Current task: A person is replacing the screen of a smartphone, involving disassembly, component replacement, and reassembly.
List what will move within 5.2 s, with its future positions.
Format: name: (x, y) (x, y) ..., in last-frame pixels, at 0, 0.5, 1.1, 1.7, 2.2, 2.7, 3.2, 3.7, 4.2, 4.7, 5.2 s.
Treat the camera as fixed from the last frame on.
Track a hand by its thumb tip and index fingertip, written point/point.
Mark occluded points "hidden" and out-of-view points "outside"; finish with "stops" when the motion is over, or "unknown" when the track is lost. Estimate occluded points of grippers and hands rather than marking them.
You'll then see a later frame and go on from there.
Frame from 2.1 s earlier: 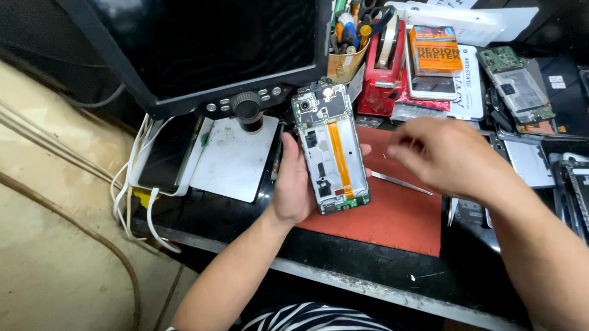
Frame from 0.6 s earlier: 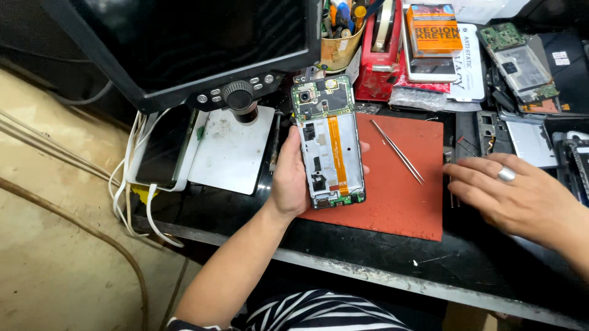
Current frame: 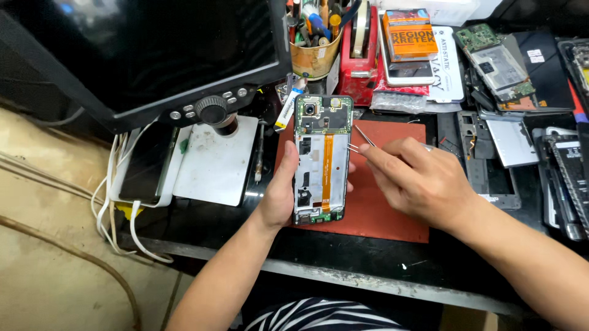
disassembled smartphone frame: (322, 160) (324, 159) (322, 153) (342, 143) (333, 159) (326, 168) (314, 180) (286, 195) (256, 244) (254, 270) (255, 259)
metal tweezers: (361, 152) (354, 161) (373, 202) (438, 156) (427, 164) (414, 175) (398, 191) (378, 209) (364, 221) (361, 233) (357, 237)
left hand: (288, 144)/(342, 143) (291, 144)/(346, 146) (313, 148)/(319, 120) (294, 156)/(308, 138) (291, 175)/(284, 130) (283, 181)/(282, 135) (265, 181)/(311, 126) (235, 183)/(310, 145) (191, 244)/(273, 183) (188, 260)/(245, 208) (192, 250)/(251, 193)
right hand: (375, 159)/(362, 145) (375, 166)/(358, 155) (361, 207)/(361, 180) (402, 154)/(390, 149) (394, 168)/(379, 162) (384, 182)/(373, 174) (369, 201)/(358, 194) (354, 213)/(342, 201) (346, 221)/(331, 207) (341, 231)/(329, 208) (341, 236)/(327, 216)

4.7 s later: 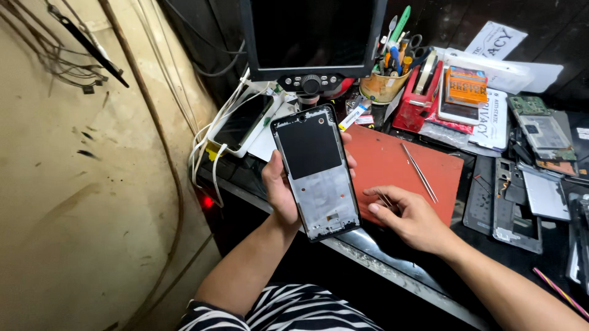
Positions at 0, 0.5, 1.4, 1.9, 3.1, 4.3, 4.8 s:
disassembled smartphone frame: (316, 173) (317, 170) (328, 152) (321, 149) (305, 154) (304, 152) (308, 161)
left hand: (280, 152)/(326, 129) (282, 150)/(330, 125) (322, 174)/(325, 124) (336, 178)/(328, 132) (274, 125)/(320, 117) (268, 127)/(319, 111) (272, 136)/(319, 121)

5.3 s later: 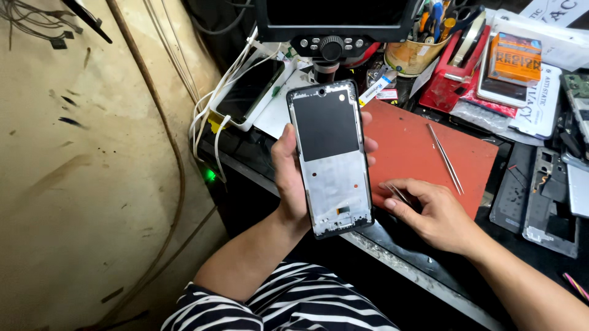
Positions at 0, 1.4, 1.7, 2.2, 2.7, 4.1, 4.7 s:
disassembled smartphone frame: (330, 159) (357, 180) (356, 179) (348, 174) (351, 160) (455, 141) (491, 168)
metal tweezers: (400, 196) (405, 182) (417, 186) (408, 168) (410, 170) hidden (560, 184)
left hand: (289, 125)/(351, 108) (325, 139)/(391, 143) (330, 139)/(392, 147) (320, 135)/(373, 128) (345, 148)/(341, 104) (457, 178)/(439, 114) (488, 194)/(492, 127)
right hand: (388, 204)/(380, 190) (399, 188)/(383, 183) (397, 194)/(387, 180) (416, 182)/(404, 165) (408, 180)/(407, 166) (456, 142)/(473, 132) (481, 170)/(513, 188)

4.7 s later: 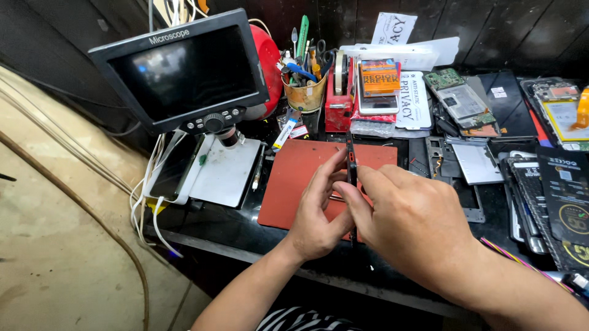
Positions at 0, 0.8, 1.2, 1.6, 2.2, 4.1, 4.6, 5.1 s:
disassembled smartphone frame: (352, 184) (316, 192) (302, 192) (305, 192) (297, 198) (340, 166) (304, 158) (322, 168)
left hand: (358, 205)/(344, 151) (299, 182)/(292, 136) (299, 179)/(300, 157) (300, 182)/(304, 166) (292, 186)/(294, 170) (356, 174)/(352, 140) (317, 175)/(328, 133) (342, 189)/(331, 141)
right hand: (342, 189)/(369, 195) (335, 177)/(327, 160) (318, 175)/(312, 159) (316, 178)/(318, 166) (310, 179)/(310, 169) unknown

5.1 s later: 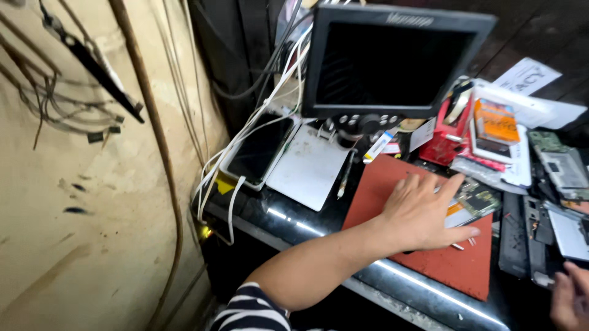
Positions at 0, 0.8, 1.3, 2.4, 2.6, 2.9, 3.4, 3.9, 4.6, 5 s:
disassembled smartphone frame: (463, 208) (459, 177) (489, 192) (488, 193) (448, 193) (459, 193) (514, 211) stops
black and green bubble pouch: hidden hidden outside hidden hidden (529, 182) (513, 208) (467, 209) (452, 211) (461, 212)
left hand: (474, 235)/(459, 178) (458, 159)/(456, 146) (471, 174)/(473, 164) (484, 207)/(464, 159) (448, 212)/(436, 166) (459, 220)/(450, 160) (493, 231)/(491, 161) (426, 160)/(480, 158) (422, 155)/(480, 180) (435, 159)/(488, 185)
right hand: (562, 276)/(569, 264) (547, 288)/(549, 280) outside unknown

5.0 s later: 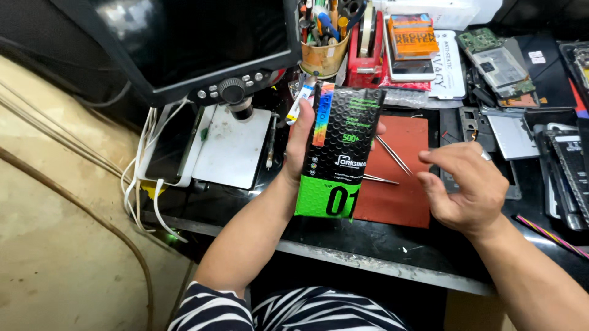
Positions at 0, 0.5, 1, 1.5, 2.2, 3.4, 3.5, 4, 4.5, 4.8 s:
black and green bubble pouch: (339, 152) (432, 178) (437, 177) (424, 181) (395, 162) (426, 127) (424, 119) (478, 16) stops
replacement phone screen: hidden hidden hidden hidden (395, 152) (494, 120) (519, 109) outside (490, 90) (456, 90)
left hand: (305, 102)/(371, 112) (421, 236)/(442, 139) (447, 227)/(442, 136) (422, 170)/(445, 154) (369, 142)/(388, 147) (413, 161)/(448, 101) (417, 154)/(448, 88) (526, 37)/outside (449, 122)/(462, 104) (422, 157)/(411, 123)
right hand: (425, 169)/(425, 159) (451, 193)/(469, 166) (456, 166)/(456, 161) (447, 167)/(438, 161) (433, 151)/(413, 151) (534, 119)/(527, 124) (588, 106)/(582, 108) outside (539, 105)/(490, 95) (497, 84)/(433, 69)

